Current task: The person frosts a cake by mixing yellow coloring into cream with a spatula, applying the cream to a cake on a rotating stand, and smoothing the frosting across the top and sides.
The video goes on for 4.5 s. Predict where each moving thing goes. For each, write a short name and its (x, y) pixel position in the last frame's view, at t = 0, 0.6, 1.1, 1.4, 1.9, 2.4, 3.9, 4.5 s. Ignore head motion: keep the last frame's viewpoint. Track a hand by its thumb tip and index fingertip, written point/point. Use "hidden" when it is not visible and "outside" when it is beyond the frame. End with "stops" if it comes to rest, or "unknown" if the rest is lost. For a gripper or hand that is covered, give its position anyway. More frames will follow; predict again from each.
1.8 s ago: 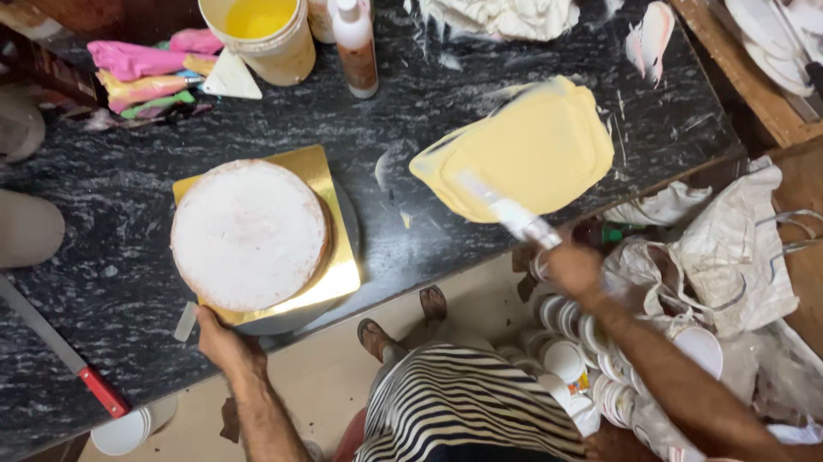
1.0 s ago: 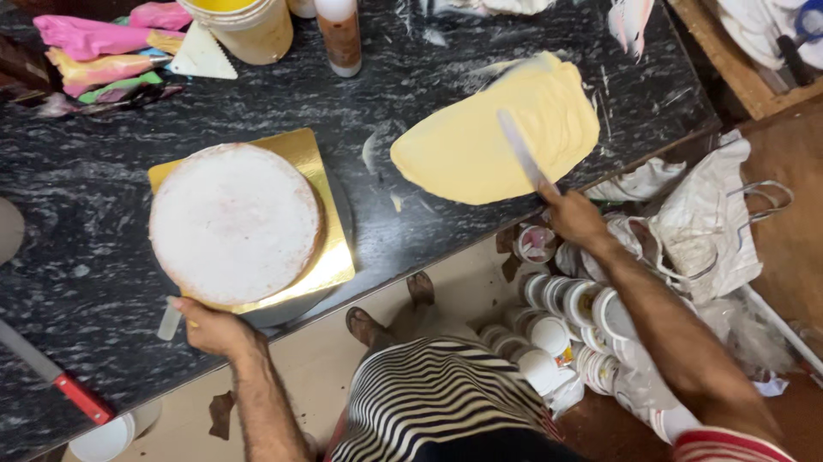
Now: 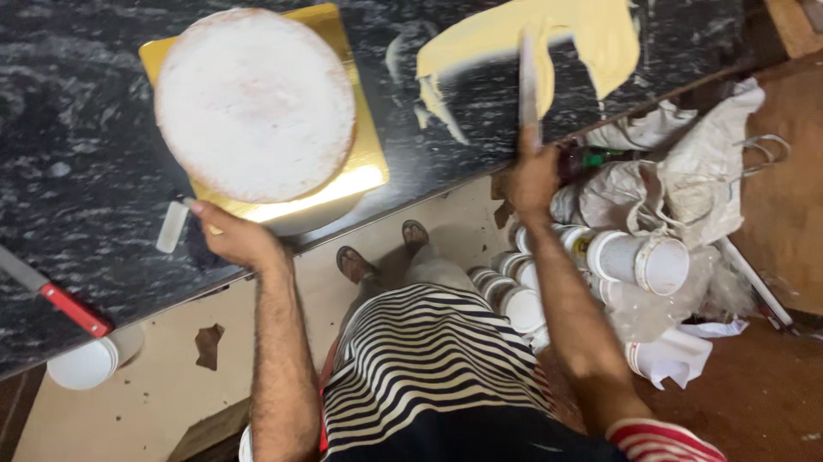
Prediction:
blue-handled metal spatula: (529, 109) (578, 110) (487, 159) (421, 54) (453, 58) (507, 99) (395, 120) (387, 122)
round cake on gold board: (256, 107) (245, 108) (279, 90) (296, 75) (296, 84) (268, 74) (302, 93) (305, 81)
dark rotating cake stand: (298, 212) (308, 203) (333, 187) (337, 182) (341, 190) (317, 186) (333, 190) (330, 182)
left hand: (197, 205)/(222, 188) (186, 199)/(215, 211) (211, 182)/(239, 186) (229, 171)/(261, 189) (234, 183)/(228, 176) (205, 171)/(209, 164) (309, 219)/(270, 194) (337, 214)/(305, 191)
right hand: (517, 165)/(530, 141) (596, 149)/(599, 123) (506, 188)/(498, 158) (470, 160)/(459, 100) (498, 147)/(491, 101) (529, 147)/(529, 115) (449, 168)/(420, 138) (443, 186)/(418, 151)

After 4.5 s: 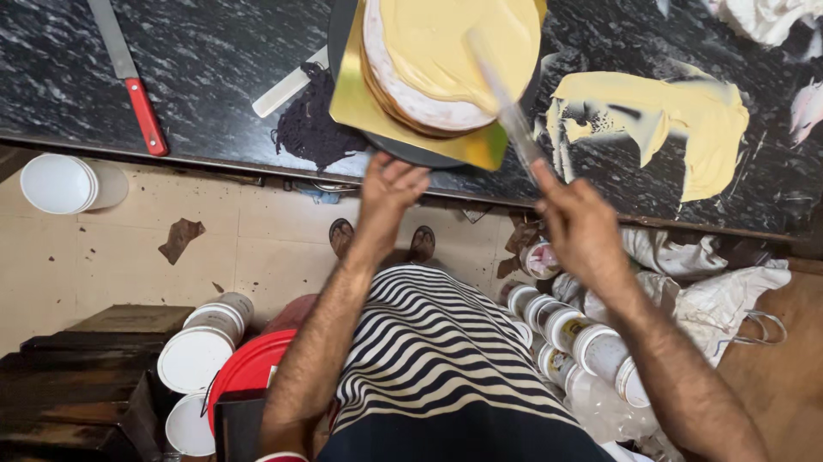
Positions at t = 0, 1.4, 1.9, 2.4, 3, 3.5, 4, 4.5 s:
blue-handled metal spatula: (517, 126) (468, 133) (513, 105) (490, 114) (555, 120) (622, 143) (624, 171) (550, 220)
round cake on gold board: (447, 54) (449, 47) (452, 46) (446, 45) (446, 61) (413, 62) (433, 61) (425, 67)
dark rotating cake stand: (414, 154) (441, 156) (395, 142) (419, 152) (454, 174) (418, 177) (429, 178) (430, 183)
left hand: (416, 185)/(390, 150) (434, 210)/(427, 171) (439, 186)/(433, 170) (461, 224)/(451, 176) (386, 178)/(389, 165) (337, 156)/(348, 146) (350, 148)/(359, 141) (348, 162)/(355, 151)
right hand: (536, 205)/(532, 164) (496, 214)/(490, 172) (538, 195)/(537, 155) (520, 199)/(516, 159) (562, 210)/(567, 172) (611, 182)/(635, 159) (588, 230)/(615, 202) (551, 253)/(545, 252)

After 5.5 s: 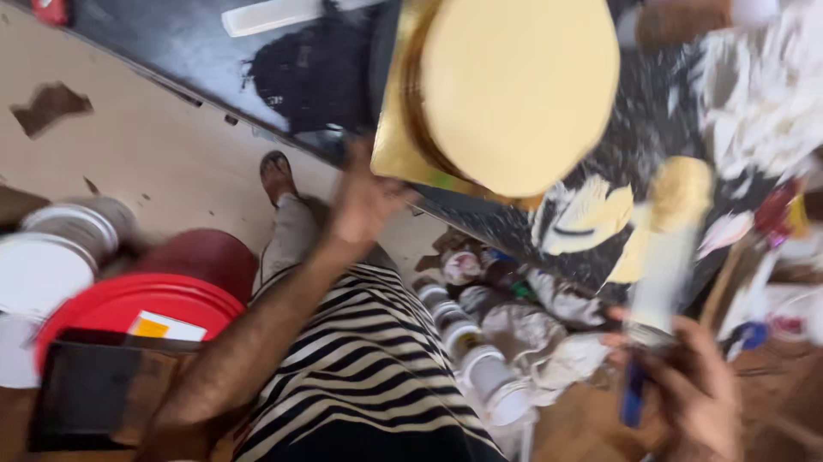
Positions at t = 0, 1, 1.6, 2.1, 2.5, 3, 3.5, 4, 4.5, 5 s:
blue-handled metal spatula: (661, 282) (566, 95) (609, 281) (607, 230) (609, 211) (581, 268) (628, 168) (545, 167) (548, 191) (711, 304)
round cake on gold board: (512, 83) (524, 131) (546, 107) (440, 40) (450, 50) (498, 87) (543, 131) (502, 118) (515, 117) (585, 124)
dark rotating cake stand: (437, 193) (471, 125) (455, 122) (420, 142) (430, 132) (438, 148) (477, 94) (457, 94) (470, 69) (460, 174)
left hand: (362, 160)/(386, 138) (459, 204)/(446, 168) (436, 113)/(427, 80) (358, 57)/(363, 41) (381, 69)/(380, 44) (375, 60)/(378, 66) (455, 123)/(462, 128) (452, 123)/(454, 115) (458, 96)/(467, 106) (472, 43)/(474, 45)
right hand: (652, 361)/(650, 320) (653, 232)/(580, 194) (665, 365)/(643, 320) (599, 269)/(609, 255) (606, 254)/(618, 229) (586, 291)/(582, 270) (730, 234)/(699, 190) (628, 200)/(569, 172) (608, 215)/(578, 190) (748, 375)/(777, 345)

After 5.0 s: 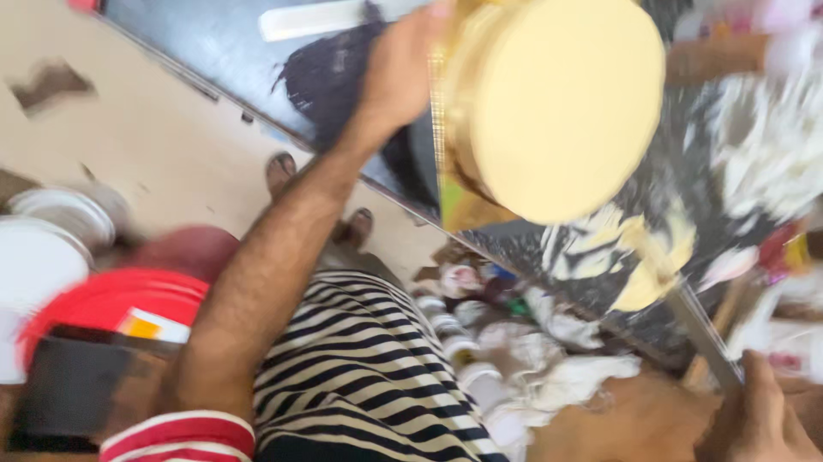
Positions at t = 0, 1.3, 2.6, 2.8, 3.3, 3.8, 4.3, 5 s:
blue-handled metal spatula: (688, 311) (503, 241) (608, 263) (559, 272) (768, 242) (667, 184) (662, 143) (624, 135)
round cake on gold board: (556, 109) (449, 49) (483, 44) (496, 76) (610, 161) (592, 163) (575, 163) (567, 141)
dark rotating cake stand: (424, 160) (482, 170) (483, 169) (485, 172) (512, 158) (525, 146) (515, 151) (523, 105)
left hand: (433, 15)/(439, 20) (328, 61)/(342, 43) (413, 133)/(402, 98) (420, 124)/(397, 90) (504, 221)/(481, 171) (507, 230)/(499, 189) (505, 224)/(493, 176) (514, 149)/(501, 105)
right hand: (724, 388)/(756, 357) (496, 270)/(505, 253) (601, 304)/(612, 284) (562, 305)/(560, 282) outside (803, 225)/(727, 176) (770, 268)/(688, 216) (685, 278)/(622, 235)

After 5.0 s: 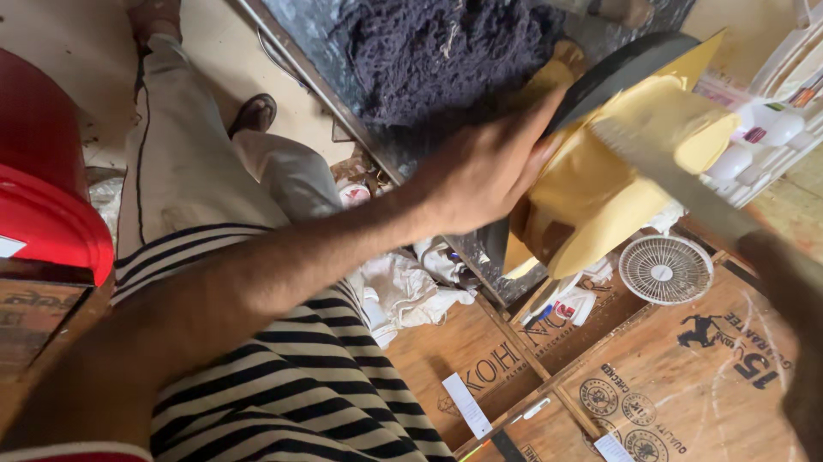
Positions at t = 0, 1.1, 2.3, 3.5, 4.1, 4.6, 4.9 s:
blue-handled metal spatula: (688, 190) (533, 270) (548, 238) (682, 178) (647, 211) (629, 368) (538, 271)
round cake on gold board: (626, 173) (656, 147) (737, 225) (608, 169) (599, 168) (607, 177) (639, 173)
dark rotating cake stand: (585, 96) (506, 208) (574, 233) (551, 113) (549, 109) (503, 187) (492, 216)
left hand: (547, 150)/(553, 80) (473, 166)/(482, 105) (508, 241)/(521, 190) (521, 186)/(509, 160) (533, 160)/(517, 139) (585, 86)/(557, 83) (493, 76)/(484, 67)
right hand: (704, 371)/(650, 305) (512, 302)/(516, 282) (527, 273)/(543, 259) (750, 281)/(731, 233) (669, 312)/(645, 272) (618, 376)/(637, 351) (523, 305)/(537, 290)

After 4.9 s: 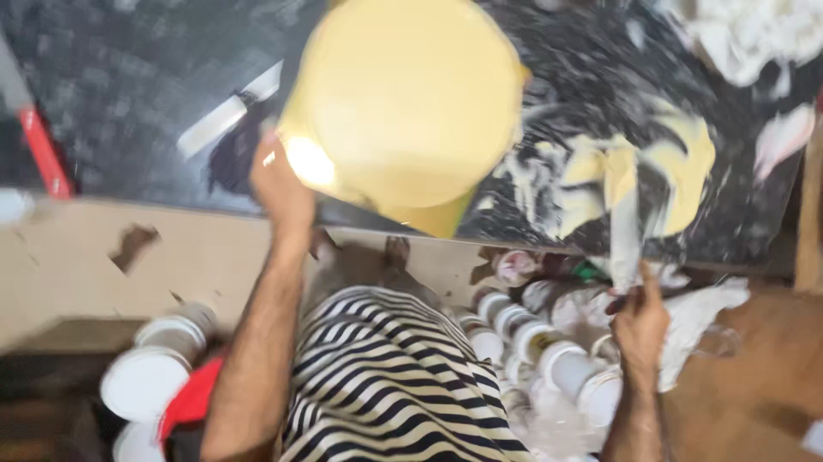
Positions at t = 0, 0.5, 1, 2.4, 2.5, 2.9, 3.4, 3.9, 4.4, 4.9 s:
blue-handled metal spatula: (625, 237) (520, 229) (512, 202) (629, 226) (610, 227) (574, 204) (571, 247) (761, 198) (538, 99) (544, 83)
round cake on gold board: (411, 100) (438, 116) (424, 119) (427, 114) (424, 111) (425, 103) (417, 108) (512, 139) (541, 127) (530, 128)
dark rotating cake stand: (360, 213) (449, 197) (369, 228) (401, 221) (392, 221) (389, 221) (388, 216) (429, 188) (464, 143) (463, 145)
dark purple cloth: (238, 157) (238, 157) (238, 157) hidden hidden hidden hidden (300, 137) stops
long wooden-handled palette knife: (231, 110) (231, 110) (231, 110) (231, 110) (231, 110) (231, 110) (231, 110) (357, 83) (275, 116) (275, 116)
left hand: (274, 137)/(291, 132) (255, 162)/(280, 143) (261, 156)/(293, 152) (239, 176)/(262, 144) (240, 181)/(261, 147) (243, 180)/(268, 151) (258, 159)/(283, 136) (347, 159)/(347, 147) (491, 234)/(484, 219) (487, 228)/(473, 214)
right hand: (632, 287)/(643, 261) (521, 275)/(540, 254) (514, 255)/(532, 229) (621, 267)/(628, 251) (599, 274)/(609, 256) (587, 270)/(598, 240) (587, 291)/(583, 266) outside/(822, 233) (644, 145)/(568, 110) (626, 196)/(559, 176)

